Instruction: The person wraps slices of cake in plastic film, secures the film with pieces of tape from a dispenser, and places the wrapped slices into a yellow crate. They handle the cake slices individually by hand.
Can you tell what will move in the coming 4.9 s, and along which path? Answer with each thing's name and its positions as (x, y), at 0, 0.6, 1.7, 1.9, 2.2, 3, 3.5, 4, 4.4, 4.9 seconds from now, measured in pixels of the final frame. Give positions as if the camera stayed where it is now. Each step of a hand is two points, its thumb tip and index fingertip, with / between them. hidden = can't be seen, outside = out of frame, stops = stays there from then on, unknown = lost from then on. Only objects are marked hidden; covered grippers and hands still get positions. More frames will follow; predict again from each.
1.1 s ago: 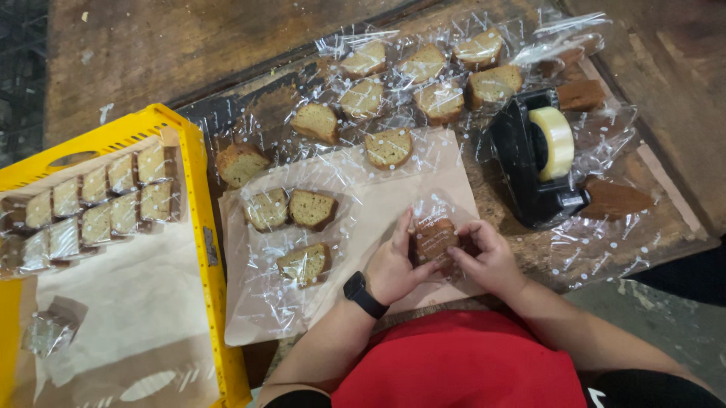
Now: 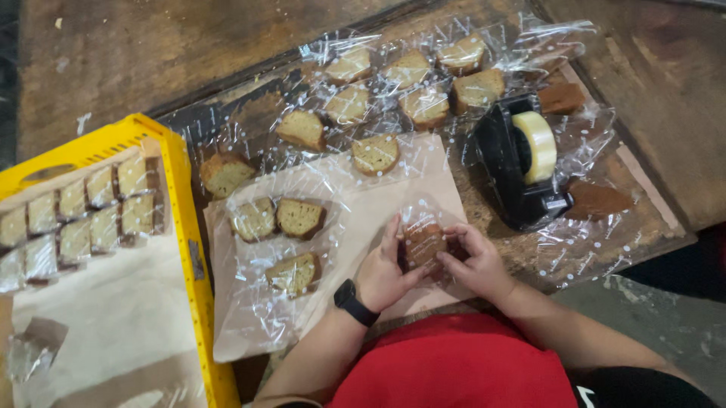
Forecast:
cake slice in clear plastic film: (423, 244) (424, 248) (422, 246) (422, 247) (422, 247) (427, 242) (433, 260) (425, 243) (426, 254) (422, 261)
left hand: (426, 271)/(392, 212) (424, 274)/(391, 215) (421, 273)/(390, 214) (421, 275)/(390, 215) (420, 275)/(389, 215) (416, 264)/(400, 237) (419, 270)/(419, 252) (419, 250)/(407, 228) (416, 248)/(419, 242) (417, 252)/(415, 243)
right hand: (440, 257)/(445, 234) (441, 260)/(444, 234) (439, 260)/(441, 233) (439, 260)/(441, 234) (439, 261)/(443, 235) (445, 257)/(452, 240) (445, 260)/(449, 247) (436, 246)/(439, 224) (434, 241)/(434, 238) (433, 247)/(433, 252)

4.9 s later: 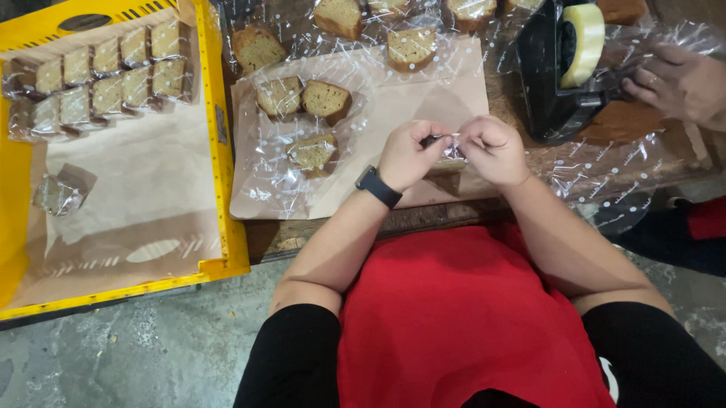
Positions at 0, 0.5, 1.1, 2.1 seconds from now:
left hand: (446, 142)/(446, 134) (445, 160)/(448, 140) (451, 160)/(452, 147) (451, 162)/(459, 148)
right hand: (463, 140)/(462, 142) (469, 141)/(468, 137) (601, 79)/(601, 82) (467, 149)/(475, 156)

